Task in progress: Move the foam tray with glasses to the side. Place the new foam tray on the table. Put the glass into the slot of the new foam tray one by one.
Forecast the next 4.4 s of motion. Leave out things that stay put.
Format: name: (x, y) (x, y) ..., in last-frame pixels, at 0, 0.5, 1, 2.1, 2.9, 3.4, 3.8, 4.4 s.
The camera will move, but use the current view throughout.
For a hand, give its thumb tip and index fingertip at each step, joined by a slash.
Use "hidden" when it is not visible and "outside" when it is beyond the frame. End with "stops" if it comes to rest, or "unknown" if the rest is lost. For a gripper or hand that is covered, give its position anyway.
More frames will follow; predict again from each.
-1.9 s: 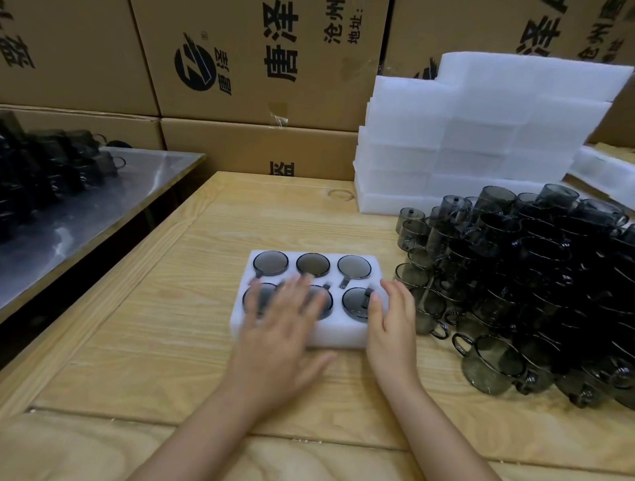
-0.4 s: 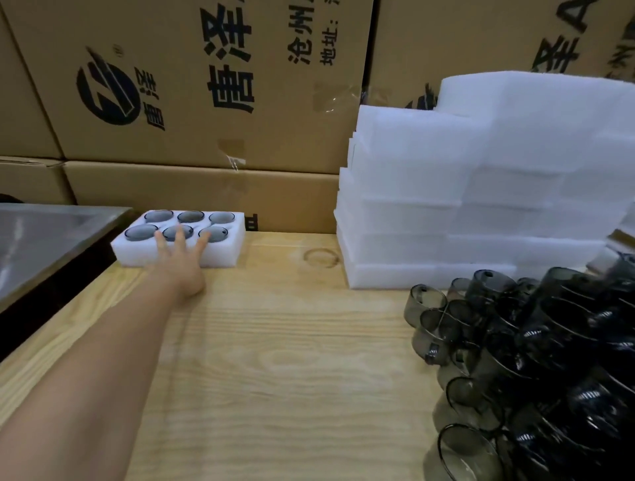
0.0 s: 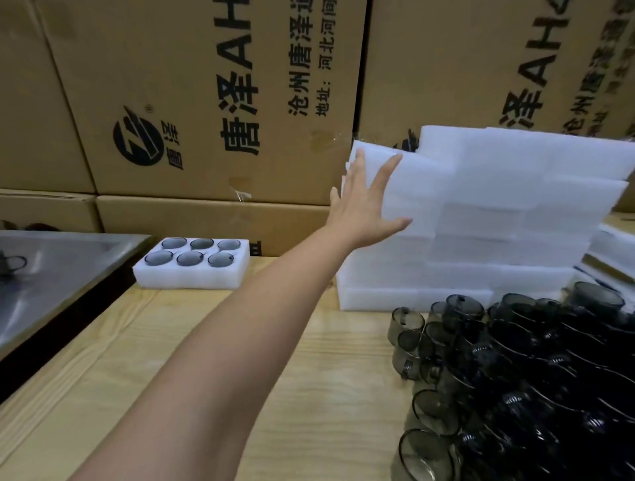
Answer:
white six-slot foam tray: (397, 174) hidden hidden outside outside outside outside outside
smoky gray glass mug: hidden hidden hidden hidden (518, 433) outside (336, 479) (337, 463)

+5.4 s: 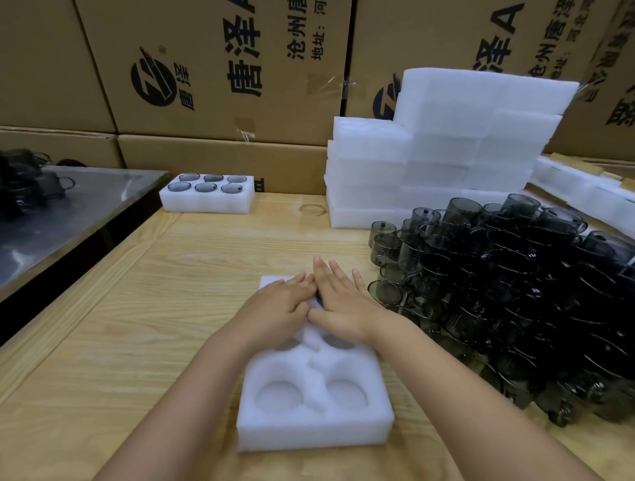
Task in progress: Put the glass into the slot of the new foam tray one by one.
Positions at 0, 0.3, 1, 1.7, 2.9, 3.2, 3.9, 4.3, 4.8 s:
smoky gray glass mug: hidden hidden (437, 257) (334, 317) (334, 334) stops
smoky gray glass mug: hidden hidden hidden hidden hidden hidden hidden (464, 321) (374, 323)
left hand: (301, 300)/(325, 271) (301, 297)/(320, 270) (268, 299)/(275, 273) (268, 305)/(285, 284) (267, 305)/(283, 281) (266, 303)/(284, 282) (275, 302)/(273, 275) stops
right hand: (306, 309)/(314, 259) (330, 300)/(334, 264) (425, 277)/(422, 275) (323, 296)/(338, 300) (307, 285)/(316, 266) (285, 306)/(314, 269) (420, 300)/(431, 286) (454, 312)/(461, 310) (368, 339)/(386, 346)

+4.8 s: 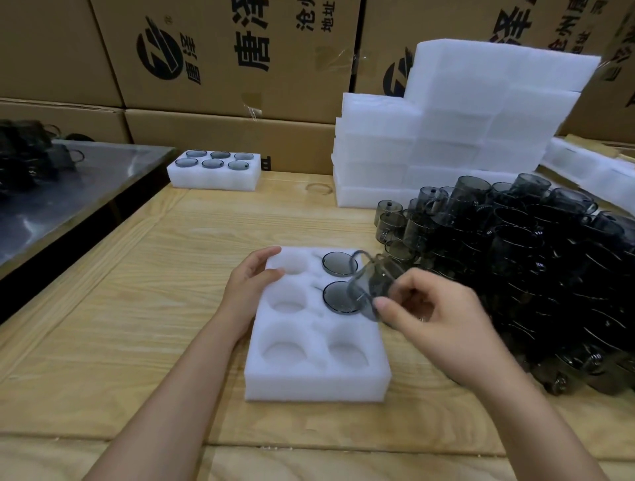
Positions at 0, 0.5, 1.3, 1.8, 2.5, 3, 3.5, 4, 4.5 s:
smoky gray glass mug: (378, 288) (353, 331) (347, 343) (350, 333) stops
smoky gray glass mug: (466, 352) (466, 352) (466, 352) (466, 352) (469, 349) (432, 323) (301, 257) (277, 287) (289, 315)
left hand: (282, 271)/(282, 249) (281, 271)/(283, 250) (281, 261)/(290, 241) (346, 317)/(362, 267) (259, 266)/(264, 252) (249, 251)/(255, 238) (320, 282)/(301, 222) (270, 291)/(303, 266) (273, 306)/(309, 284)
right hand: (372, 305)/(389, 311) (340, 348)/(375, 345) (330, 381)/(328, 303) (360, 323)/(362, 278) (438, 357)/(455, 351) (410, 330)/(423, 334) (293, 236)/(314, 242) (302, 268)/(305, 285) (300, 302)/(322, 330)

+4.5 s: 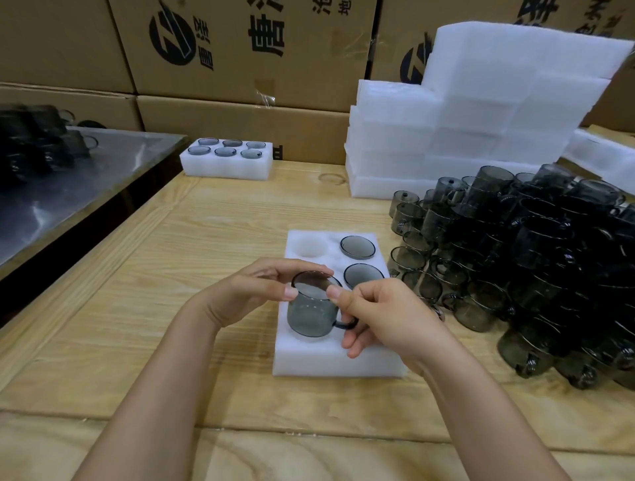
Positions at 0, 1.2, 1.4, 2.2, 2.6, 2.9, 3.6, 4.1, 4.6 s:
smoky gray glass mug: (315, 303) (311, 320) stops
smoky gray glass mug: hidden hidden hidden hidden (535, 240) (521, 238) (316, 255) (312, 270) (311, 277)
left hand: (298, 294)/(331, 273) (319, 311)/(321, 304) (325, 294)/(325, 297) (303, 279)/(299, 242) (303, 277)/(300, 242) (302, 277)/(300, 242) (296, 248)/(312, 246) (302, 257)/(312, 258) (314, 280)/(320, 265)
right hand: (323, 290)/(346, 319) (332, 289)/(342, 253) (347, 299)/(346, 272) (505, 244)/(538, 223) (534, 252)/(551, 235) (522, 249)/(533, 237) (315, 259)/(322, 260) (317, 279)/(317, 278) (322, 285)/(316, 262)

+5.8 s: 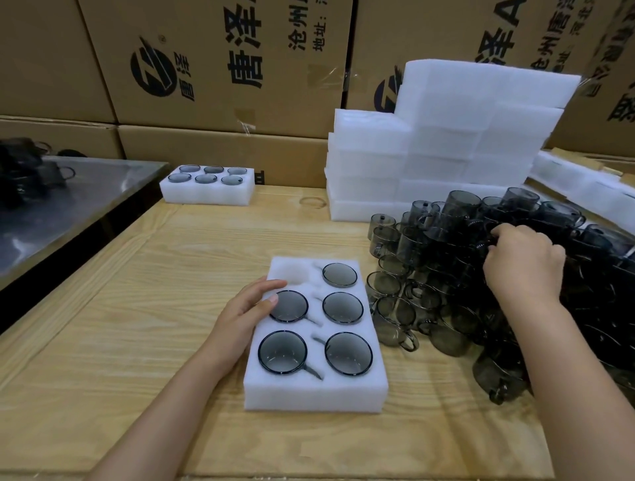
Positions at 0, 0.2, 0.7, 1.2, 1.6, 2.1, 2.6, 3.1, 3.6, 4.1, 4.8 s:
white six-slot foam tray: (316, 332) (316, 333) (316, 333) (318, 334) (317, 334) (318, 335) (320, 334) (320, 335) (300, 323) (266, 286) (228, 243)
smoky gray glass mug: (486, 243) (482, 241) (343, 252) (296, 260) (295, 266) (292, 272) (297, 272) (296, 273) (229, 187) stops
left hand: (278, 301)/(292, 285) (278, 299)/(290, 284) (275, 297)/(288, 284) (282, 303)/(283, 282) (278, 302)/(278, 253) (277, 299)/(289, 267) (279, 255)/(283, 255) (282, 256)/(281, 247) (317, 387)/(337, 362) (272, 296)/(269, 269) (251, 251)/(247, 226)
right hand: (504, 251)/(504, 235) (498, 245)/(494, 234) (341, 236)/(356, 257) (291, 256)/(308, 257) (291, 271)/(301, 266) (289, 283)/(304, 285) (303, 254)/(307, 248) (306, 263)/(306, 253) (319, 256)/(318, 253) (315, 272)/(321, 270) (298, 292)/(323, 259)

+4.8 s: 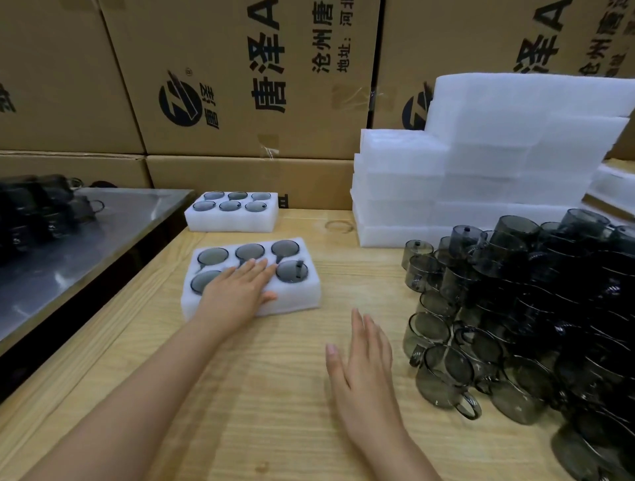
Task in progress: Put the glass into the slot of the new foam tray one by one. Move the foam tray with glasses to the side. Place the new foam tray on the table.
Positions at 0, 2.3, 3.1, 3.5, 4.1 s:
white six-slot foam tray: (252, 279) (218, 234) stops
white six-slot foam tray: (402, 152) hidden (326, 317) (306, 322) (318, 335)

